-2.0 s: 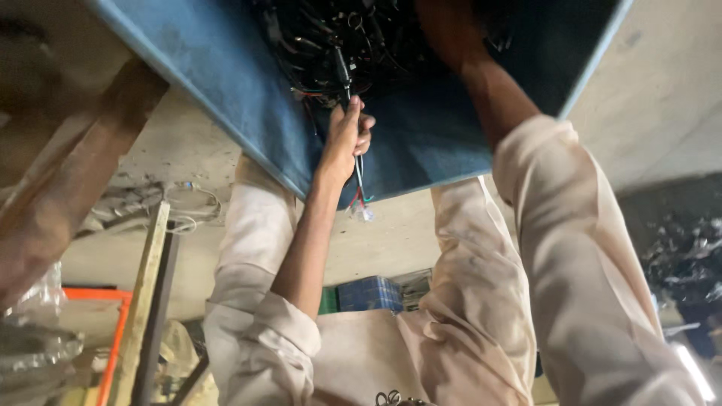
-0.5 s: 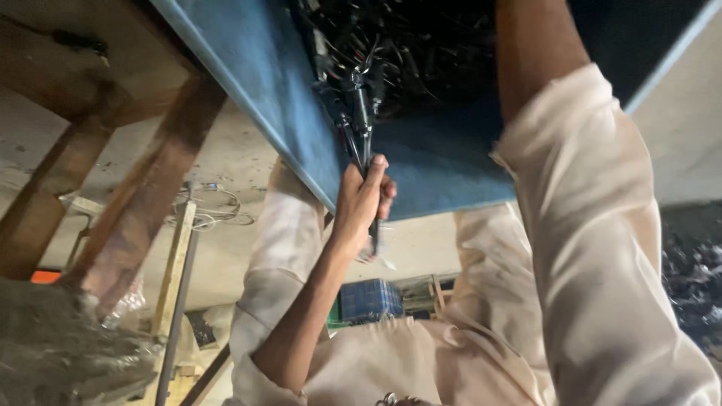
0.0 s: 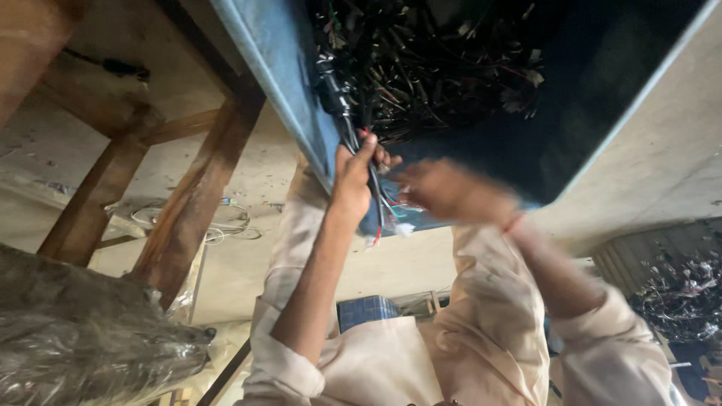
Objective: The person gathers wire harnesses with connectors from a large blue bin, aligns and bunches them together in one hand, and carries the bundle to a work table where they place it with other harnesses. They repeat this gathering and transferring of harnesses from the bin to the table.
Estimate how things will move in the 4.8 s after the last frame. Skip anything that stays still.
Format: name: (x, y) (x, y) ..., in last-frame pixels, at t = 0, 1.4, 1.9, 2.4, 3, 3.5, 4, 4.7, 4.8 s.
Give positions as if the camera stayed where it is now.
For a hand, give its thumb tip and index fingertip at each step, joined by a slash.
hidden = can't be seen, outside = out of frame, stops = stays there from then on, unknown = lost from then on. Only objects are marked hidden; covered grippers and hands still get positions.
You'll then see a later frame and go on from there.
bundle of black wire harnesses: (357, 147) (357, 141) (373, 146) (383, 149) (389, 146) (376, 140) (384, 123) (376, 129) (384, 138)
black wire harness with key switch: hidden hidden (450, 105) (482, 167) (548, 195) (635, 180) hidden hidden hidden
left hand: (371, 134)/(369, 134) (379, 150)/(370, 146) (375, 130)/(388, 137) (397, 144)/(387, 143) (400, 128)/(403, 135) (389, 127)/(380, 131) (395, 123)/(394, 124) (386, 129)/(387, 131) (393, 129)/(399, 131)
right hand: (412, 184)/(399, 164) outside (438, 134)/(429, 126) (443, 176)/(449, 170) (559, 195)/(563, 180) (660, 157)/(652, 138) (407, 143)/(414, 141) (431, 31)/(429, 43) outside

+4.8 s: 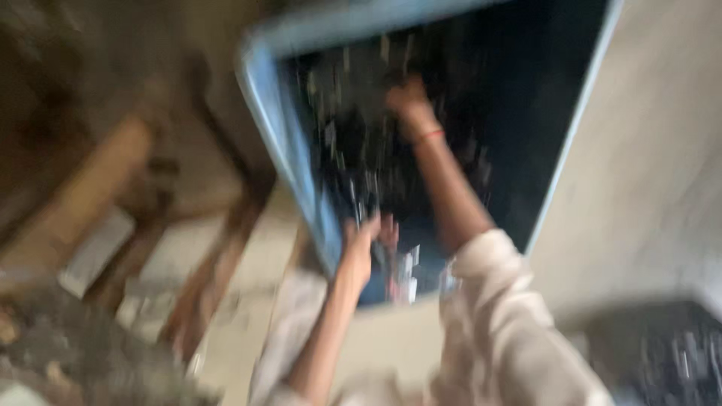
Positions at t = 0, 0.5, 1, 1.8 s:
left hand: (379, 219)/(384, 220) (382, 222)/(377, 223) (381, 215)/(371, 219) (375, 208)/(382, 203)
right hand: (387, 75)/(387, 90) (411, 15)/(408, 28) (378, 8)/(367, 19) (408, 227)/(396, 209)

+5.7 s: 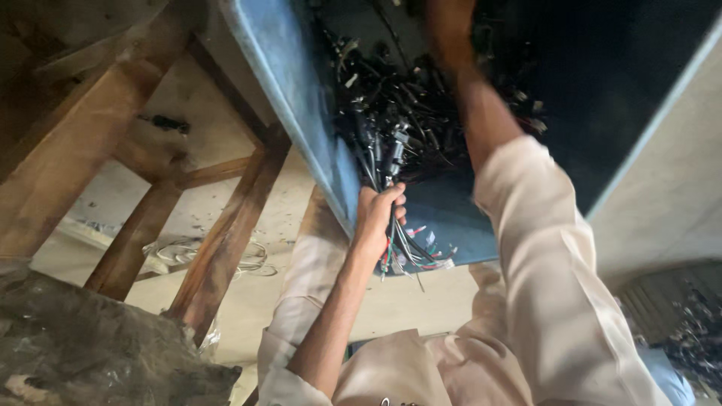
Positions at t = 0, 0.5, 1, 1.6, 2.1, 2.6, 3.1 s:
bundle of black wire harnesses: (384, 180) (385, 180) (386, 178) (400, 188) (401, 180) (399, 179) (397, 174)
left hand: (403, 185)/(395, 191) (403, 185)/(396, 192) (400, 180)/(397, 186) (406, 186)/(398, 170) (407, 193)/(404, 175) (400, 191)/(404, 182) (397, 183)/(398, 174)

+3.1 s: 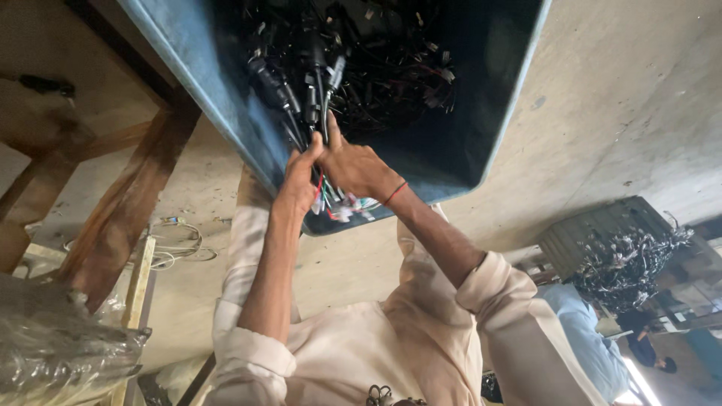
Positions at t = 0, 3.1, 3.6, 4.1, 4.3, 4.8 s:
bundle of black wire harnesses: (316, 133) (312, 133) (327, 122) (321, 135) (324, 154) (325, 155)
left hand: (317, 143)/(320, 135) (325, 132)/(319, 143) (333, 127)/(341, 124) (334, 146)/(336, 151) (344, 165)/(340, 172) (346, 172)/(343, 181)

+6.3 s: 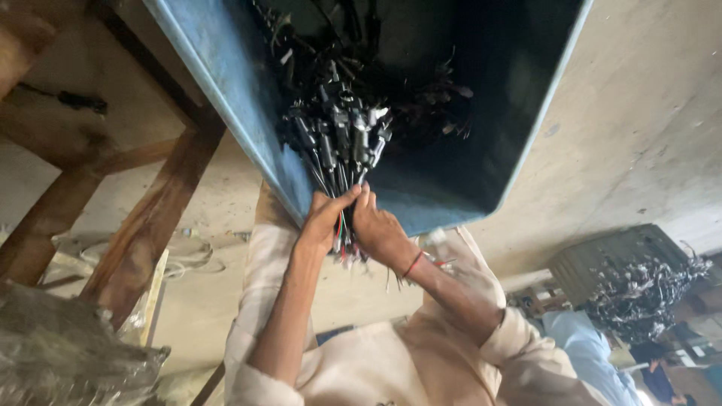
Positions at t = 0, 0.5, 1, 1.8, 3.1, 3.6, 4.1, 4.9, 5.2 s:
bundle of black wire harnesses: (344, 169) (349, 175) (345, 177) (335, 174) stops
left hand: (358, 188)/(358, 183) (366, 192)/(366, 196) (359, 191)/(360, 196) (354, 193)/(353, 196) (353, 194)/(351, 196) stops
right hand: (364, 231)/(370, 189) (397, 27)/(388, 18) (454, 44)/(451, 27) (376, 90)/(377, 60) (388, 66)/(384, 58) unknown

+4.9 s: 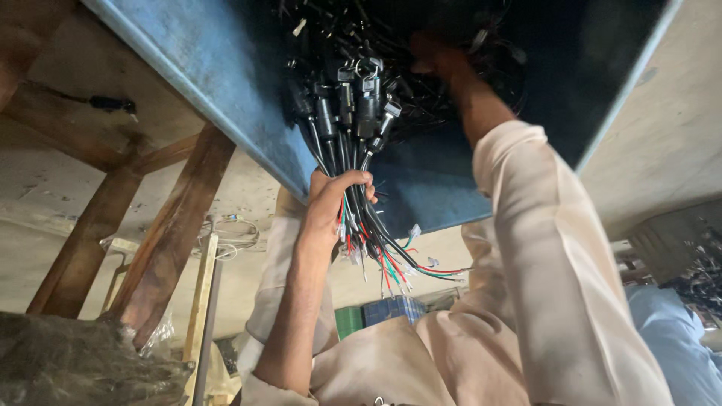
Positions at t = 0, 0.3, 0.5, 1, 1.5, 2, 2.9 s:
bundle of black wire harnesses: (344, 158) (348, 156) (354, 157) (383, 156) (393, 244) outside outside
small bunch of black wire harnesses: hidden (451, 41) (494, 39) hidden hidden hidden hidden
left hand: (366, 174)/(365, 173) (369, 174)/(368, 177) (372, 170)/(368, 170) (394, 182)/(385, 157) (411, 270)/(425, 254) outside outside
right hand: (398, 64)/(408, 45) (419, 51)/(439, 41) (449, 44)/(469, 64) (402, 191)/(425, 166) (404, 321)/(426, 284) outside outside

